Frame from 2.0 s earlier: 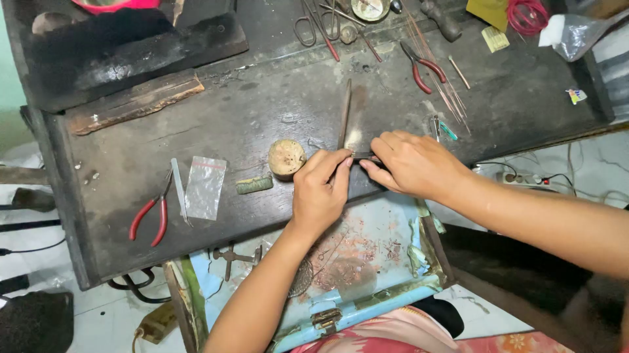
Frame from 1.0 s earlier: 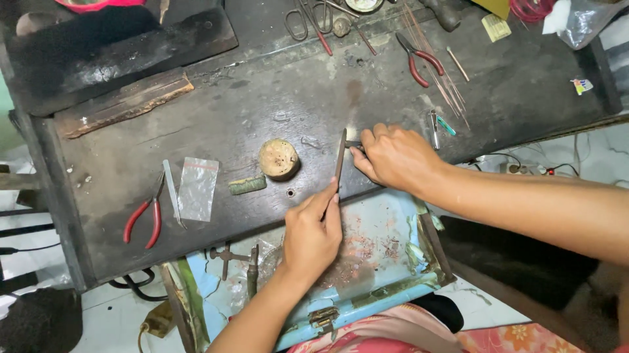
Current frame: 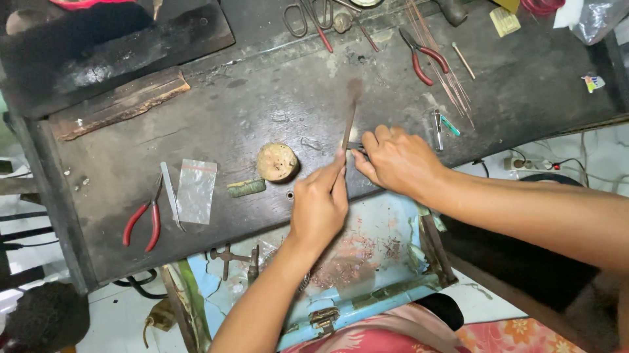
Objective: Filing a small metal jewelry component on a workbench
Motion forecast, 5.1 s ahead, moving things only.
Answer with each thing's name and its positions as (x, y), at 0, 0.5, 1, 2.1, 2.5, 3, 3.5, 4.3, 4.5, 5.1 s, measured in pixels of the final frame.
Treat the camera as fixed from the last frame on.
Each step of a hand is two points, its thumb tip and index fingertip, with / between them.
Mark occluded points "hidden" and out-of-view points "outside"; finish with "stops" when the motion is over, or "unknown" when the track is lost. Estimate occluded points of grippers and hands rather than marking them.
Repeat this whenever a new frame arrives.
flat metal file: (348, 129) (342, 164) (347, 129) (347, 133) (348, 127) (346, 136) (344, 164) (342, 154) (345, 138) (346, 136)
left hand: (342, 169)/(348, 155) (336, 205)/(342, 188) (341, 169)/(345, 156) (341, 171)/(346, 156) (342, 163)/(348, 150) (341, 176)/(346, 159) (336, 206)/(341, 188) (335, 194)/(340, 179) (336, 179)/(343, 162) (341, 174)/(346, 159)

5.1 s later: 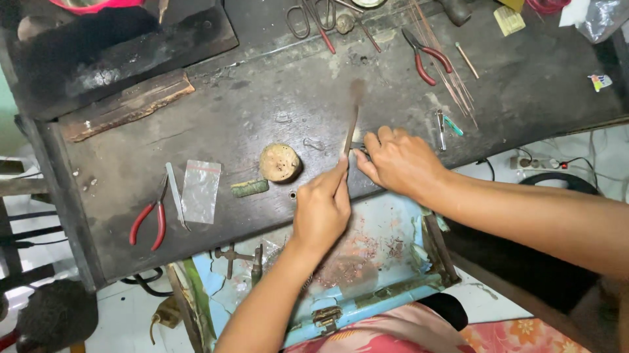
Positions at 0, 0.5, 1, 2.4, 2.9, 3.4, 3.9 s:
flat metal file: (349, 137) (351, 126) (344, 163) (349, 136) (343, 160) (350, 127) (348, 137)
left hand: (344, 174)/(349, 160) (343, 163)/(350, 149) (336, 206)/(343, 188) (342, 174)/(348, 161) (335, 201)/(340, 183) (344, 162)/(350, 149) (340, 176)/(346, 161)

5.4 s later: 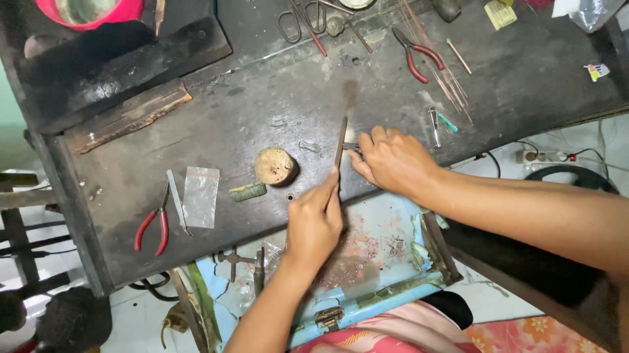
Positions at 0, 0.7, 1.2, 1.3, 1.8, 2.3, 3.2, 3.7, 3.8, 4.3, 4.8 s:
flat metal file: (340, 149) (344, 131) (337, 161) (338, 157) (346, 126) (344, 131) (336, 162) (340, 150) (345, 125) (344, 133) (340, 162)
left hand: (334, 188)/(340, 175) (338, 168)/(344, 156) (329, 202)/(335, 186) (333, 196)/(339, 181) (339, 163)/(345, 150) (338, 169)/(344, 157) (330, 203)/(335, 185) (333, 186)/(339, 172) (339, 161)/(343, 147) (337, 172)/(343, 158) (333, 202)/(339, 185)

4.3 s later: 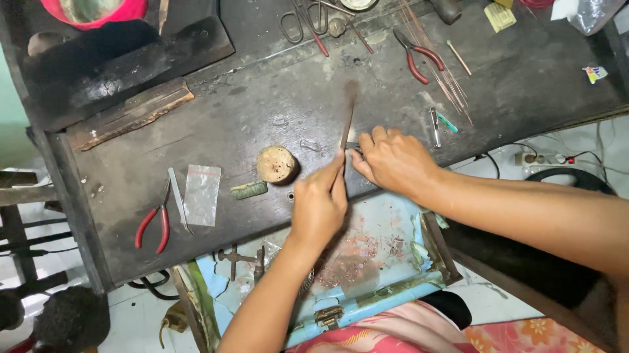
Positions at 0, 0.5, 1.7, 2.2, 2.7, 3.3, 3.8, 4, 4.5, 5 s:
flat metal file: (346, 131) (342, 160) (338, 159) (346, 126) (346, 133) (343, 145) (348, 123) (338, 160) (343, 134) (333, 148)
left hand: (339, 170)/(345, 157) (334, 200)/(340, 183) (331, 197)/(337, 182) (339, 161)/(345, 148) (340, 171)/(345, 159) (337, 181)/(342, 166) (341, 158)/(346, 146) (332, 199)/(337, 184) (339, 169)/(344, 157) (328, 187)/(333, 170)

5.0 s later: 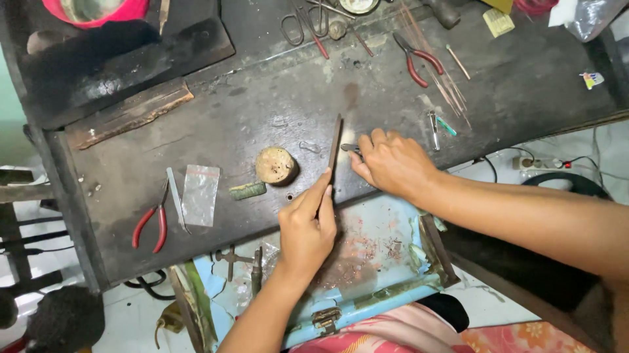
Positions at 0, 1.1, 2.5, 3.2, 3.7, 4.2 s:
flat metal file: (334, 149) (327, 178) (340, 152) (346, 139) (344, 155) (341, 157)
left hand: (328, 188)/(334, 171) (329, 220)/(326, 198) (335, 191)/(339, 178) (339, 179)/(345, 165) (336, 196)/(341, 181) (332, 197)/(337, 182)

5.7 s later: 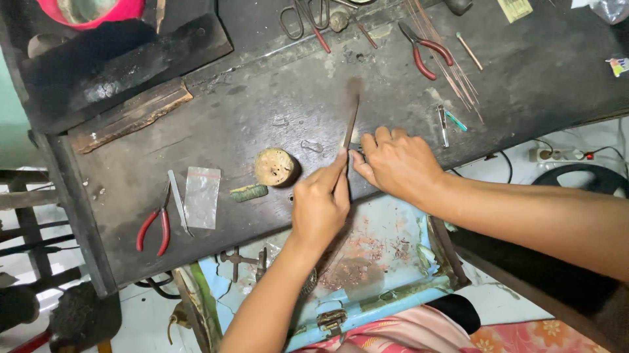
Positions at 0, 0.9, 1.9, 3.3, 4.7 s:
flat metal file: (350, 128) (345, 155) (348, 128) (344, 144) (332, 151)
left hand: (342, 170)/(347, 156) (335, 197)/(341, 179) (343, 165)/(347, 153) (336, 183)/(342, 168) (324, 194)/(329, 176)

